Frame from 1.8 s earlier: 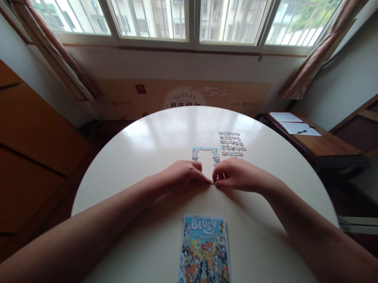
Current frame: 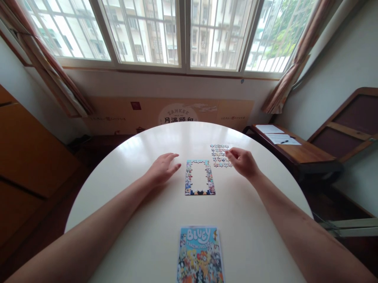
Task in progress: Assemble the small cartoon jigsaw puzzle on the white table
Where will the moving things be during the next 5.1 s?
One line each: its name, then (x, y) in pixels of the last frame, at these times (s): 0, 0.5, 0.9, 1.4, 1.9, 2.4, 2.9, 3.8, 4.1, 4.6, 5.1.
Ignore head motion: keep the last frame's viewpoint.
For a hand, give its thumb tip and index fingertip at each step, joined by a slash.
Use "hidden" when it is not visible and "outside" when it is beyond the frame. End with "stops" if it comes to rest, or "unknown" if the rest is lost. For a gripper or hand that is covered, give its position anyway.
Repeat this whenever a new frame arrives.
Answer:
left hand: (180, 164)/(178, 156) (190, 181)/(188, 165) (186, 184)/(185, 166) (180, 166)/(179, 157) (172, 158)/(169, 153) (174, 161)/(170, 155) (168, 155)/(167, 154) (167, 157)/(166, 155) stops
right hand: (227, 153)/(229, 160) (212, 189)/(207, 180) (209, 191)/(203, 180) (211, 189)/(206, 182) (234, 148)/(231, 149) (242, 155)/(234, 148) (241, 156)/(234, 148) (239, 150)/(236, 144) (241, 144)/(240, 140) (235, 138)/(229, 136) (242, 136)/(228, 140)

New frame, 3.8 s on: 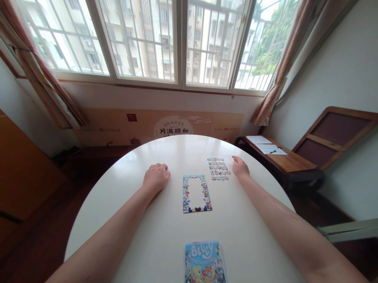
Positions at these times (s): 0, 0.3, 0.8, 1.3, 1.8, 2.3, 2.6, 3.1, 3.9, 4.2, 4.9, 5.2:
light blue puzzle piece: (220, 178) (220, 178) (220, 178) (220, 178) (220, 178) (220, 178) (220, 178) (220, 178) (218, 182) (206, 176) (198, 181) (194, 177)
left hand: (168, 172)/(167, 170) (168, 172)/(167, 170) (167, 173)/(167, 170) (167, 173)/(167, 170) (167, 173)/(166, 170) (167, 173)/(166, 169) (167, 172)/(167, 170) (167, 172)/(167, 170) (168, 173)/(167, 170) (175, 169)/(177, 168) (194, 181)/(198, 180) (190, 179)/(194, 176)
right hand: (235, 162)/(231, 157) (236, 157)/(235, 153) (231, 153)/(226, 150) (237, 150)/(225, 153) (233, 151)/(223, 161) (227, 150)/(221, 161) (220, 168)/(218, 170) (223, 179)/(220, 178) (219, 183)/(222, 181) (208, 180)/(210, 178) (199, 182)/(201, 183) (196, 168)/(197, 171)

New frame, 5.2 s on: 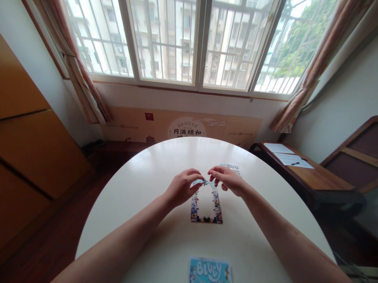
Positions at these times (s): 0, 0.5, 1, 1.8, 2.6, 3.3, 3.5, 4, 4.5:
right hand: (208, 173)/(209, 176) (207, 180)/(205, 176) (207, 180)/(206, 178) (208, 179)/(208, 177) (205, 181)/(204, 179) (206, 180)/(206, 181) (206, 182)/(205, 180) (205, 186)/(205, 185) (216, 182)/(213, 182)

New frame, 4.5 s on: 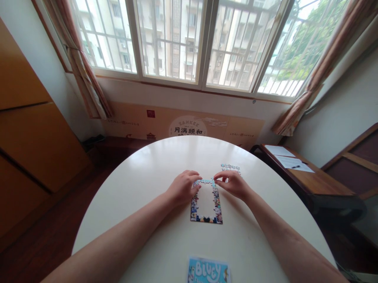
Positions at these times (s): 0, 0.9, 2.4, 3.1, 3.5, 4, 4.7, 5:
left hand: (199, 185)/(203, 180) (199, 187)/(204, 183) (200, 189)/(203, 189) (200, 189)/(203, 188) (199, 186)/(203, 183) (186, 166)/(189, 170) (186, 164)/(182, 173) (184, 165)/(178, 170)
right hand: (216, 182)/(214, 182) (213, 187)/(212, 185) (215, 182)/(213, 183) (212, 185)/(210, 188) (225, 170)/(219, 171) (216, 176)/(213, 186) (228, 175)/(222, 186) (256, 165)/(247, 169)

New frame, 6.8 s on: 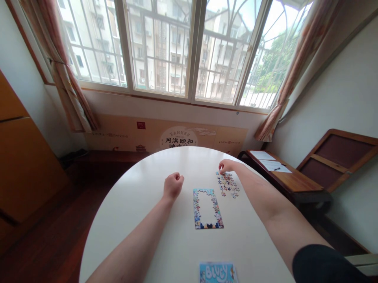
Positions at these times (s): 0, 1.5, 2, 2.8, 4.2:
blue and white puzzle piece: (221, 171) (207, 188) (203, 190) (206, 193) (206, 192)
left hand: (181, 177)/(176, 183) (203, 189)/(204, 189) (201, 190)/(202, 191) stops
right hand: (218, 170)/(218, 168) (209, 189)/(207, 182) (214, 185)/(211, 185) (211, 194)/(207, 196) (211, 195)/(207, 196)

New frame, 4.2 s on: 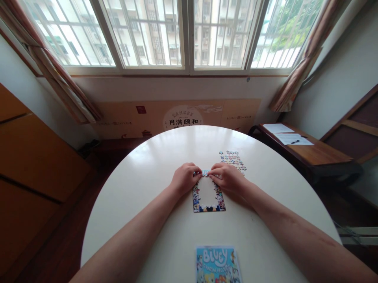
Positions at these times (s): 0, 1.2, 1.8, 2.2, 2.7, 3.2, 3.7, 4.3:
pale multicolored puzzle piece: (236, 153) (236, 153) (236, 153) (236, 153) (236, 153) (236, 153) (239, 151) (249, 155)
left hand: (200, 174)/(202, 175) (197, 171)/(201, 172) (202, 176)/(205, 168) (204, 180)/(209, 175) (204, 179)/(208, 175) (201, 169)/(203, 161) (183, 156)/(187, 152) (182, 156)/(186, 153)
right hand: (211, 176)/(206, 178) (214, 172)/(206, 173) (261, 150)/(257, 141) (257, 153)/(256, 142) (254, 152)/(247, 146) (245, 155)/(238, 150) (248, 154)/(244, 149) (248, 156)/(248, 154)

